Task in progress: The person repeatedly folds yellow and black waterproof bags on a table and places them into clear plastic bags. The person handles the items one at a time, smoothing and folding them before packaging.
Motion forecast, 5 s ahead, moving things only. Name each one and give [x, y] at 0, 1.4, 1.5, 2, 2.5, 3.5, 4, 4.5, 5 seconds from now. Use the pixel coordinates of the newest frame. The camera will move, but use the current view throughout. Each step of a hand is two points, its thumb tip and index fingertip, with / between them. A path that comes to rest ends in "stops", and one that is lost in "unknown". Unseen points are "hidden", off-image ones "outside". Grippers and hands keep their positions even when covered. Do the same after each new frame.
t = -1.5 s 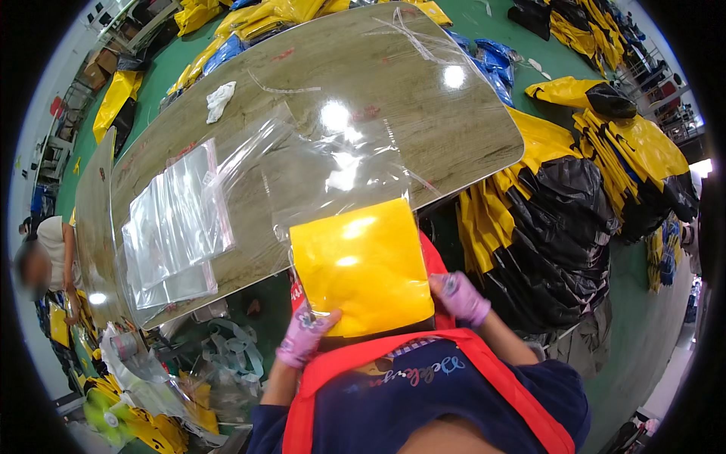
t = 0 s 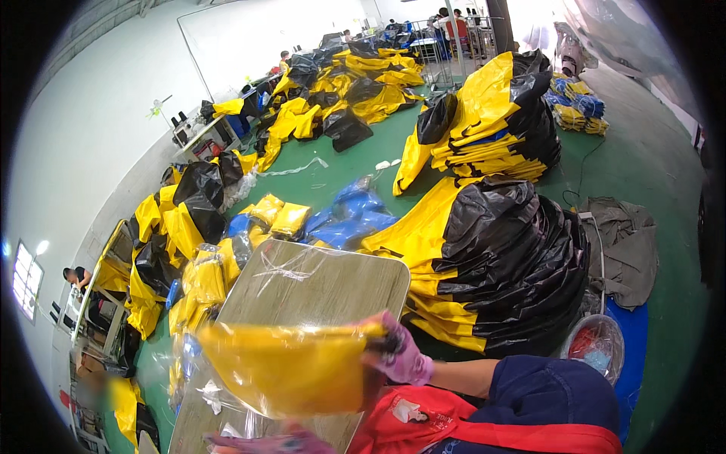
yellow and black waterproof bag: [297, 368] [268, 411] [271, 417] [242, 350] [255, 390] [245, 385] [316, 441] [357, 442] [354, 444]
clear plastic bag: [255, 372] [266, 408] [269, 414] [201, 354] [246, 391] [244, 383] [298, 427] [344, 436] [338, 435]
left hand: [294, 414]/[259, 399] [230, 445]/[229, 429] [234, 416]/[242, 411] [319, 398]/[291, 392] [265, 418]/[219, 400] [185, 422]/[188, 400] [187, 444]/[196, 440] [306, 437]/[307, 434] [259, 426]/[267, 418]
right hand: [358, 359]/[357, 334] [293, 401]/[277, 358] [305, 430]/[268, 373] [311, 358]/[303, 338] [289, 392]/[256, 326] [281, 327]/[271, 327] [264, 314]/[270, 317] [329, 378]/[331, 385] [288, 383]/[280, 377]

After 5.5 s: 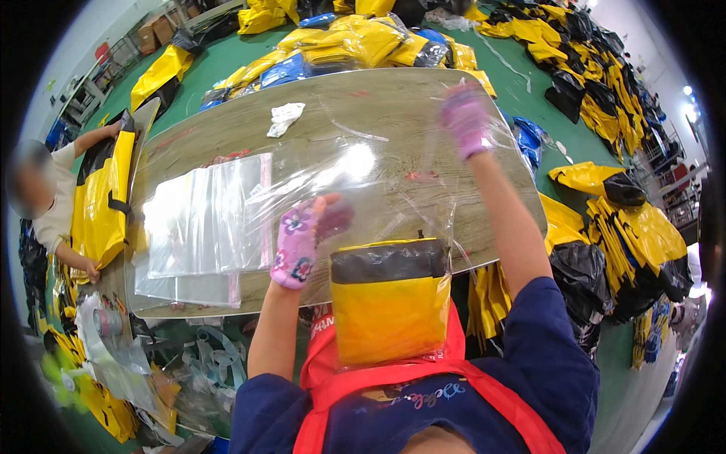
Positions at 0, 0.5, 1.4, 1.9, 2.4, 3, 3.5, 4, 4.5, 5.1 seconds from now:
yellow and black waterproof bag: [390, 301] [406, 285] [413, 297] [465, 40] [393, 46] stops
clear plastic bag: [390, 281] [404, 268] [415, 290] [465, 40] [393, 46] stops
yellow and black waterproof bag: [571, 250] [571, 250] [569, 262] [594, 176] [448, 217] [410, 209] [411, 206] [390, 198] [387, 172] [379, 262]
left hand: [321, 199]/[337, 198] [296, 205]/[315, 204] [341, 259]/[337, 231] [415, 154]/[421, 155] [333, 151]/[322, 161] [301, 137]/[288, 139] [230, 150]/[216, 148] [419, 270]/[429, 235] [404, 236]/[413, 212] [207, 231]/[209, 226]
right hand: [461, 104]/[461, 109] [452, 191]/[431, 198] [537, 250]/[550, 235] [636, 174]/[636, 165] [450, 371]/[440, 362] [543, 236]/[542, 239] [559, 238]/[558, 245] [476, 120]/[489, 112] [439, 23]/[442, 26] [476, 298]/[471, 288]

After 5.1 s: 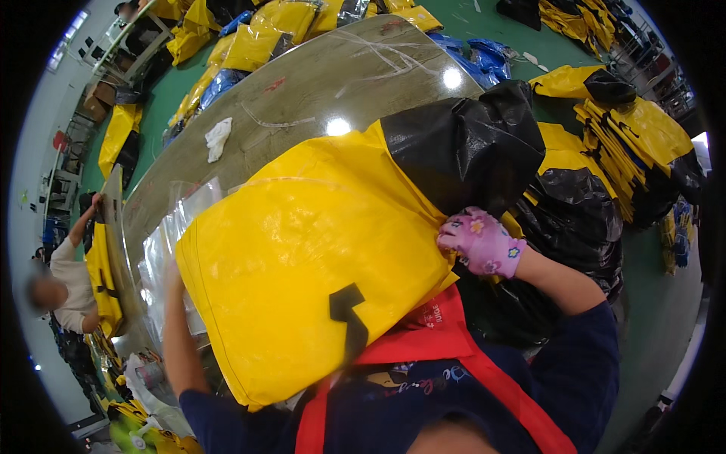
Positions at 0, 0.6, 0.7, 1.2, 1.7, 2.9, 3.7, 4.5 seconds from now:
yellow and black waterproof bag: [346, 244] [359, 232] [356, 230] [362, 205] [363, 221] [372, 224] [349, 216] [347, 217]
left hand: [192, 272]/[193, 267] [243, 252]/[240, 238] [187, 229]/[192, 210] [195, 215]/[199, 211] [177, 198]/[173, 165] [397, 295]/[415, 267] [292, 274]/[297, 235] [220, 279]/[222, 288]
right hand: [456, 253]/[447, 244] [485, 118]/[485, 103] [521, 90]/[521, 90] [511, 95]/[511, 96] [517, 80]/[512, 67] [468, 253]/[469, 256] [437, 147]/[438, 142] [487, 196]/[478, 157]

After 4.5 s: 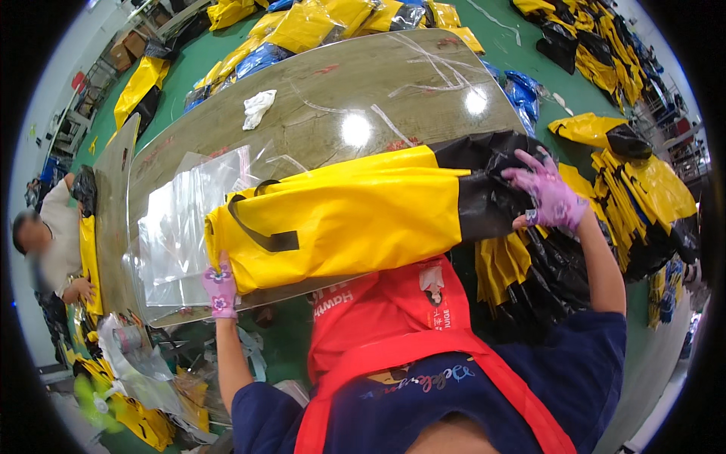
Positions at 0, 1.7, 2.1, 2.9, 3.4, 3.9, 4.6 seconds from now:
yellow and black waterproof bag: [374, 216] [331, 219] [322, 214] [328, 216] [392, 195] [409, 210] [436, 205]
left hand: [226, 254]/[225, 263] [212, 232]/[205, 226] [208, 233]/[205, 231] [204, 245]/[202, 225] [468, 212]/[479, 177] [428, 191]/[449, 160] [335, 175]/[327, 171]
right hand: [514, 221]/[511, 183] [369, 240]/[371, 206] [333, 206]/[322, 179] [334, 212]/[320, 188] [354, 247]/[347, 220] [441, 229]/[449, 182] [478, 224]/[470, 219]

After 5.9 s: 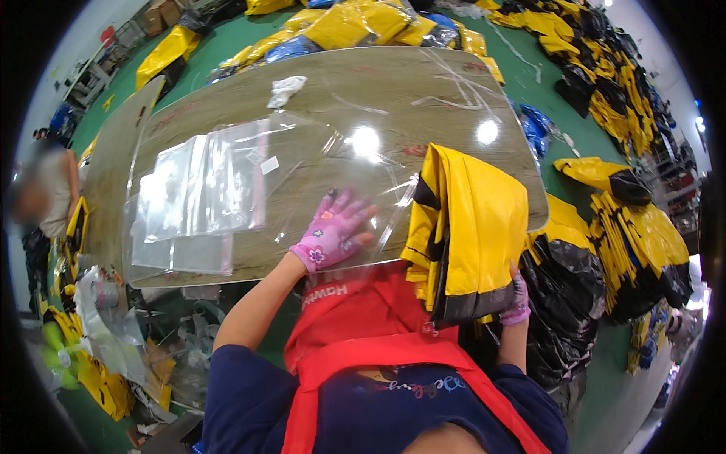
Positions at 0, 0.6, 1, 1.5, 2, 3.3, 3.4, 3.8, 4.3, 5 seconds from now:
yellow and black waterproof bag: [467, 233] [443, 258] [361, 287] [360, 285] [374, 284] [352, 279] [356, 277] [362, 285] [375, 286] [386, 290]
clear plastic bag: [323, 187] [332, 182] [326, 179] [315, 173] [367, 165] [352, 163] [356, 163] [352, 185] [356, 206] [389, 196]
left hand: [361, 235]/[364, 206] [354, 210]/[364, 193] [348, 270]/[358, 223] [339, 271]/[334, 226] [339, 270]/[339, 230] [307, 240]/[302, 223] [307, 238]/[306, 227] [332, 289]/[319, 277] [335, 277]/[322, 257] [352, 283]/[353, 273]
right hand: [511, 264]/[497, 256] [492, 270]/[483, 262] [418, 297]/[410, 278] [374, 196]/[376, 200] [437, 224]/[433, 234] [418, 272]/[409, 258] [420, 257]/[411, 245] [409, 248]/[401, 241] [417, 280]/[416, 277] [427, 278]/[425, 266]

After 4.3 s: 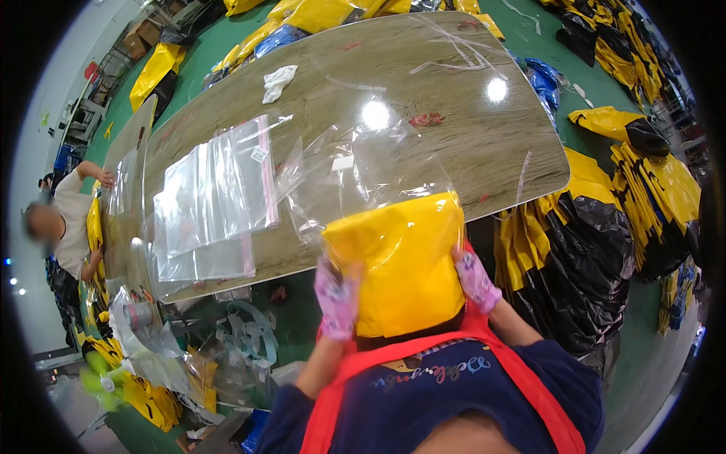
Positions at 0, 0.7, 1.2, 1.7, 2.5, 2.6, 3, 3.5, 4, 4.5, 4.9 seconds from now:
yellow and black waterproof bag: [399, 267] [411, 269] [418, 261] [384, 247] [412, 168] [458, 170] [510, 91] [477, 138] [636, 201] [412, 231] [414, 229]
clear plastic bag: [369, 187] [400, 172] [423, 199] [352, 189] [357, 140] [406, 140] [472, 75] [475, 137] [634, 199] [410, 210] [410, 210]
left hand: [357, 263]/[341, 244] [376, 266]/[375, 255] [349, 287]/[349, 265] [373, 322]/[370, 301] [492, 256]/[503, 195] [499, 262]/[498, 207] [465, 274]/[462, 242] [430, 152]/[405, 103] unknown
right hand: [442, 255]/[441, 251] [451, 252]/[449, 240] [460, 288]/[449, 271] [445, 310]/[458, 271] [458, 250]/[475, 205] [474, 230]/[494, 189] [531, 179]/[565, 121] [542, 131]/[526, 111] unknown

